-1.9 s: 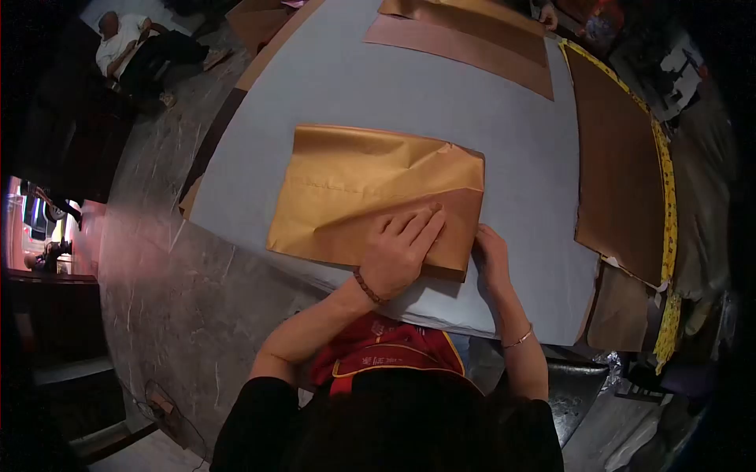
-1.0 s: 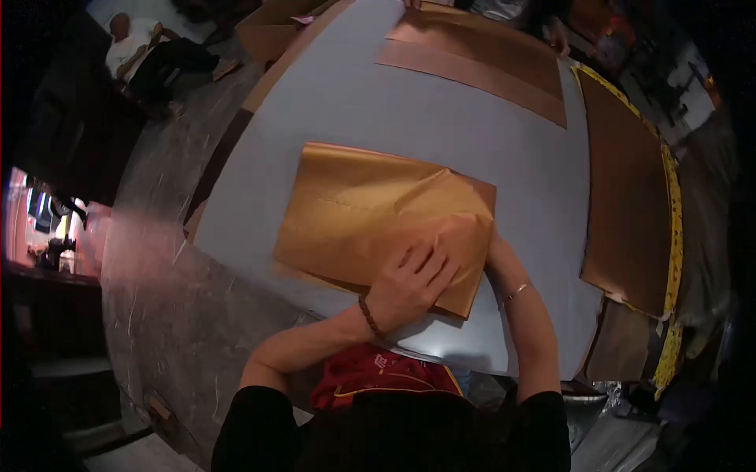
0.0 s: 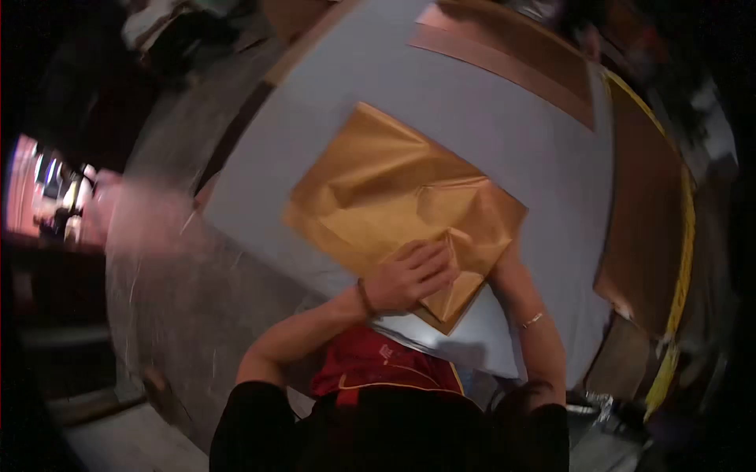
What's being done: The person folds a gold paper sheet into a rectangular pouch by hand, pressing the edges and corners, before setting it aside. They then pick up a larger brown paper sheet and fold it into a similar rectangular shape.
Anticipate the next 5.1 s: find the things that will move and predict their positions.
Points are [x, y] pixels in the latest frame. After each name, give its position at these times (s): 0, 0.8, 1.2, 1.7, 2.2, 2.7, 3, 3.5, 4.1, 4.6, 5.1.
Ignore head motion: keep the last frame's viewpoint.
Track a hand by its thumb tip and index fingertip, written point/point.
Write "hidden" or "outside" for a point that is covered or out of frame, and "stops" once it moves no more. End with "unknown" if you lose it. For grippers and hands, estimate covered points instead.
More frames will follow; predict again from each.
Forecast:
gold paper sheet: [404, 210] [436, 225] [437, 223] [436, 233] [442, 229] [438, 233] [437, 234] [435, 234] [435, 230] [436, 232] [441, 234]
left hand: [430, 288]/[455, 270] [423, 312]/[446, 301] [416, 307]/[438, 295] [415, 305]/[435, 295] [418, 302]/[439, 294] [408, 302]/[436, 299] [405, 315]/[429, 314] [404, 318]/[429, 313] [398, 323]/[430, 315] [397, 322]/[429, 322] [395, 325]/[432, 321]
right hand: [476, 215]/[479, 194] [475, 267]/[480, 240] [486, 291]/[489, 266] [486, 316]/[493, 292] [484, 315]/[494, 289] [485, 314]/[494, 288] [484, 315]/[494, 286] [483, 315]/[494, 287] [484, 313]/[494, 285] [485, 314]/[495, 286] [529, 293]/[537, 283]

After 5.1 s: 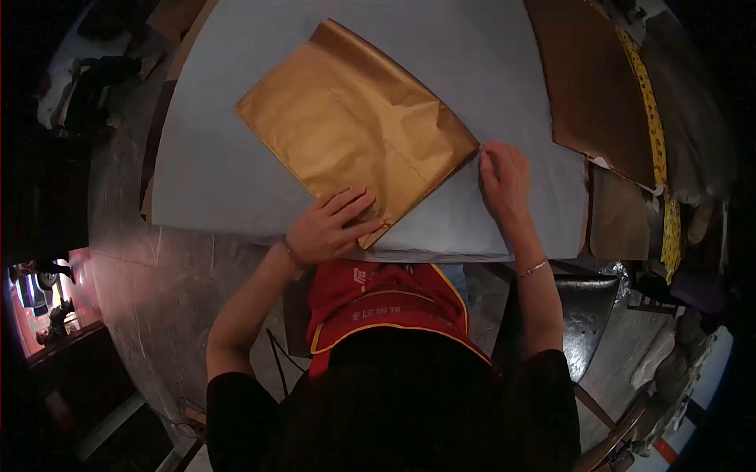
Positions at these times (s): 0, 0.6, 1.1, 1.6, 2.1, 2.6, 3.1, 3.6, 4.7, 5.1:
right hand: [480, 161]/[484, 148] [430, 169]/[429, 134] [478, 154]/[477, 123] [479, 148]/[474, 128] [484, 150]/[471, 135] [440, 178]/[435, 142] [415, 182]/[430, 141] [420, 181]/[417, 150] [447, 175]/[446, 145] [438, 177]/[447, 139]

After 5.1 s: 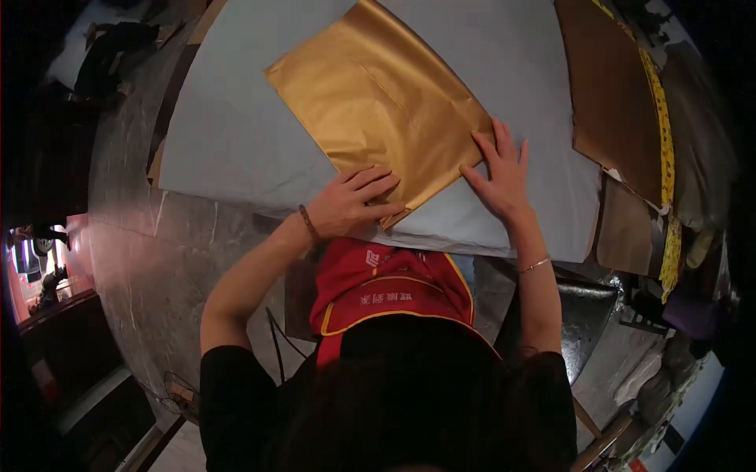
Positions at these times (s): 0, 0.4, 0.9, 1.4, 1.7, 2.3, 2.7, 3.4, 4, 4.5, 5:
gold paper sheet: [383, 109] [380, 106] [379, 109] [384, 108] [384, 107] [386, 94] [388, 92] [388, 91] [388, 99] [380, 98] [383, 104]
left hand: [370, 215]/[402, 206] [365, 218]/[390, 205] [376, 229]/[398, 211] [381, 232]/[397, 214] [384, 228]/[399, 211] [461, 109]/[463, 82] [440, 68]/[437, 44] [392, 16]/outside [409, 38]/[412, 17] [352, 92]/[330, 61] [283, 64]/[288, 53]
right hand: [464, 167]/[476, 131] [462, 170]/[468, 135] [462, 171]/[468, 135] [445, 155]/[455, 128] [434, 169]/[453, 120] [429, 179]/[454, 119] [429, 180]/[454, 118] [429, 179]/[452, 120] [429, 187]/[453, 124] [427, 187]/[451, 122] [453, 173]/[460, 118]

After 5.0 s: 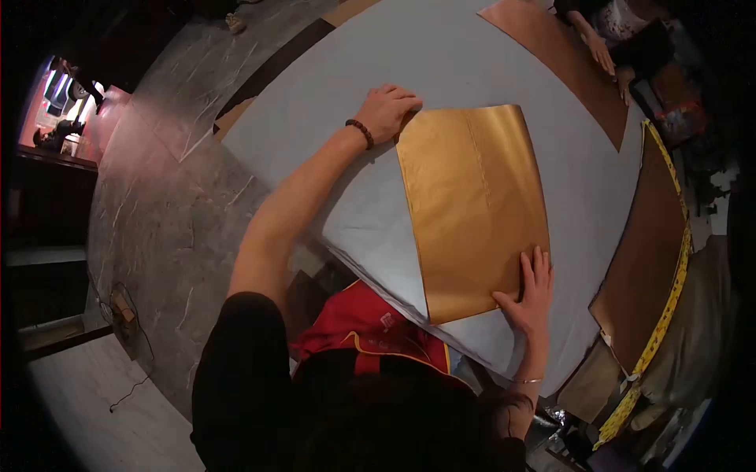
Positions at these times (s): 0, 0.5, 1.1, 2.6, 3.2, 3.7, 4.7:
gold paper sheet: [475, 208] [480, 217] stops
left hand: [410, 110]/[419, 103] [388, 128]/[415, 123] [384, 126]/[409, 122] [418, 210]/[436, 201] [418, 241]/[435, 233] [426, 245]/[440, 237] [422, 288]/[458, 265]
right hand: [494, 293]/[524, 252] [509, 346]/[514, 330] [474, 327]/[501, 318] [463, 323]/[472, 306] stops

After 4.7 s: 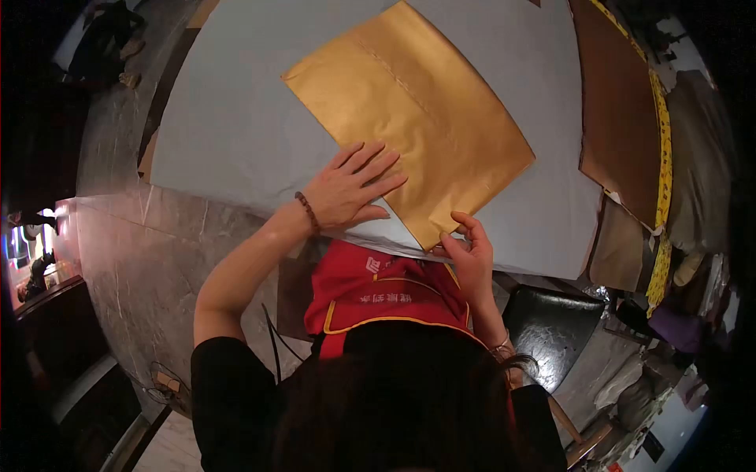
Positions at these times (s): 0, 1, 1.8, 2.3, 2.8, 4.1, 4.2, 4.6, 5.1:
left hand: [381, 215]/[405, 175] [389, 247]/[424, 216] stops
right hand: [445, 234]/[450, 214] [446, 231]/[448, 213] [508, 175]/[511, 165] [549, 159]/[545, 151] [498, 162]/[508, 139] [416, 247]/[423, 183] [417, 245]/[423, 182] [460, 169]/[465, 146] [459, 146]/[479, 110]

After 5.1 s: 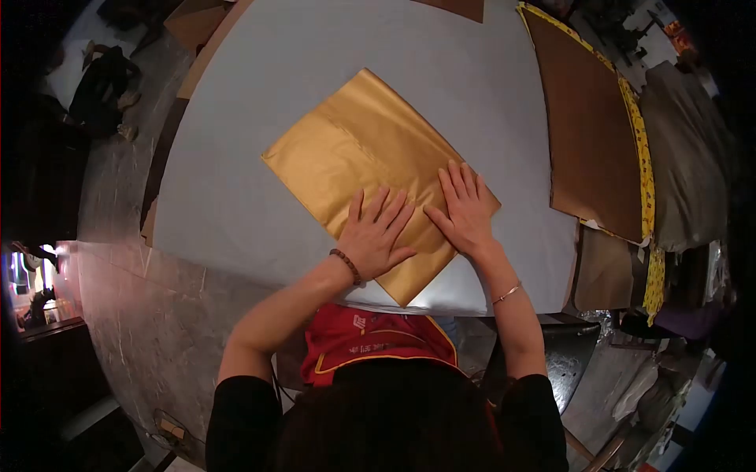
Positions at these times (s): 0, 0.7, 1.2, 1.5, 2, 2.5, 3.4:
left hand: [413, 252]/[410, 205] [413, 251]/[410, 204] [470, 201]/[466, 160] [462, 191]/[455, 151] [410, 126]/[408, 95] [430, 155]/[428, 118] [379, 164]/[376, 129]

